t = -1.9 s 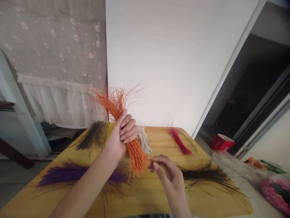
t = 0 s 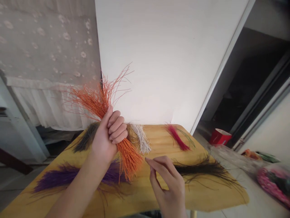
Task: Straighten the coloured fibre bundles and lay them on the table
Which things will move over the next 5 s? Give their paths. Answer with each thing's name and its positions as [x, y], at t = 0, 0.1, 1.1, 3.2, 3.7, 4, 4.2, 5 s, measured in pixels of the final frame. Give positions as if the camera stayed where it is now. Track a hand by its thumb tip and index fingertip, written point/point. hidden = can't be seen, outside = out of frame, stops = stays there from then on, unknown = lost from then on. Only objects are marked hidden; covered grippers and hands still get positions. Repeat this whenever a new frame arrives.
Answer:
orange fibre bundle: [112, 127] [112, 127] [117, 129] [128, 130] [145, 142] [151, 146] [150, 139] [165, 120]
left hand: [112, 109]/[107, 125] [111, 109]/[106, 124] [118, 111]/[110, 126] [145, 124]/[137, 142] unknown
right hand: [154, 168]/[145, 159] [155, 169]/[145, 160] [153, 166]/[149, 163] [145, 166]/[148, 148] unknown

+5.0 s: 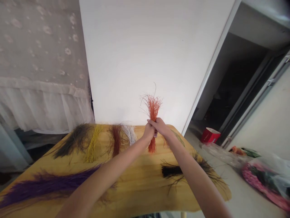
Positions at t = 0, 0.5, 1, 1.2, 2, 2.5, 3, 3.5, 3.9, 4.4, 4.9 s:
orange fibre bundle: [153, 121] [154, 128] [150, 133] [149, 133] [146, 134] stops
left hand: [158, 122]/[158, 122] [160, 134]/[159, 131] [133, 132]/[132, 129] [127, 134]/[127, 132] [124, 141]/[124, 140] [120, 143]/[125, 139] [120, 143]/[124, 141] [120, 144]/[124, 142] [118, 144]/[122, 144] [121, 145]/[126, 144] [119, 145]/[128, 143]
right hand: [147, 121]/[148, 124] [149, 120]/[150, 120] [146, 131]/[149, 130] [146, 132]/[149, 131] [129, 137]/[130, 135] [128, 145]/[128, 146] [131, 142]/[130, 143] [130, 137]/[127, 138] [133, 140]/[130, 143] [140, 133]/[138, 133] [140, 135]/[138, 137]

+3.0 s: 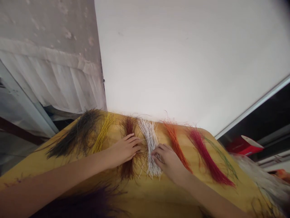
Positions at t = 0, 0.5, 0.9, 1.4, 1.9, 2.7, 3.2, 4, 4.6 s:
left hand: [136, 152]/[142, 149] [135, 152]/[142, 150] [132, 152]/[138, 152] [137, 156]/[145, 156] [134, 157]/[148, 158] [136, 168]/[150, 160] [142, 147]/[143, 148] [133, 156]/[140, 156] [134, 159]/[143, 157]
right hand: [153, 155]/[151, 157] [152, 147]/[147, 147] [155, 151]/[150, 155] [168, 142]/[164, 141] [166, 145]/[163, 145] [153, 139]/[156, 146] unknown

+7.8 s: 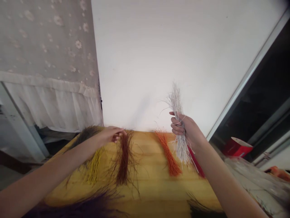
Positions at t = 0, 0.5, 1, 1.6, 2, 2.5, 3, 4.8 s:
white fibre bundle: [179, 126] [168, 142] [132, 147] [138, 140] [158, 136] [157, 135] [141, 144] [132, 149]
left hand: [128, 127]/[125, 134] [131, 131]/[131, 139] [117, 133]/[128, 132] [125, 144]/[119, 156] [102, 122]/[103, 136] [18, 103]/[36, 114] [131, 142]/[133, 149] [114, 134]/[114, 137]
right hand: [174, 113]/[173, 114] [162, 123]/[159, 127] [122, 120]/[125, 131] [134, 119]/[133, 129] [157, 116]/[154, 122] [158, 116]/[154, 120] [143, 119]/[131, 122] [117, 139]/[121, 142]

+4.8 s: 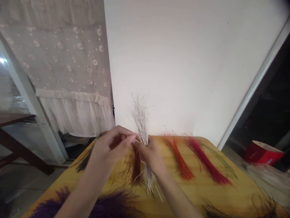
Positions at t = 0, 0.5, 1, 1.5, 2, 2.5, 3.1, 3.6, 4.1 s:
white fibre bundle: [146, 150] [146, 150] [145, 153] [154, 150] [161, 142] [145, 153] [139, 153] [129, 148] [103, 134]
right hand: [133, 141]/[136, 144] [135, 137]/[143, 143] [140, 133]/[140, 141] [150, 127]/[145, 135] [156, 124]/[160, 137] [135, 137]/[137, 147] [124, 150]/[131, 151] [118, 160]/[120, 165] [122, 158]/[117, 152]

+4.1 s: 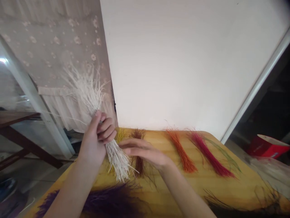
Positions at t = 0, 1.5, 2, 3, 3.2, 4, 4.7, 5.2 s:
white fibre bundle: [104, 129] [34, 132] [93, 130] [94, 131] [95, 131] [106, 134] [126, 142] [116, 135]
left hand: [104, 110]/[103, 122] [37, 110]/[23, 123] [98, 115]/[93, 122] [100, 116]/[94, 122] [101, 117]/[96, 123] [115, 118]/[115, 125] [139, 131]/[133, 139] [127, 122]/[131, 126]
right hand: [123, 152]/[118, 147] [157, 144]/[159, 140] [157, 143]/[159, 140] [155, 144]/[157, 140] [157, 142]/[159, 139] [154, 125]/[154, 126] [135, 133]/[133, 133] [170, 119]/[165, 123]

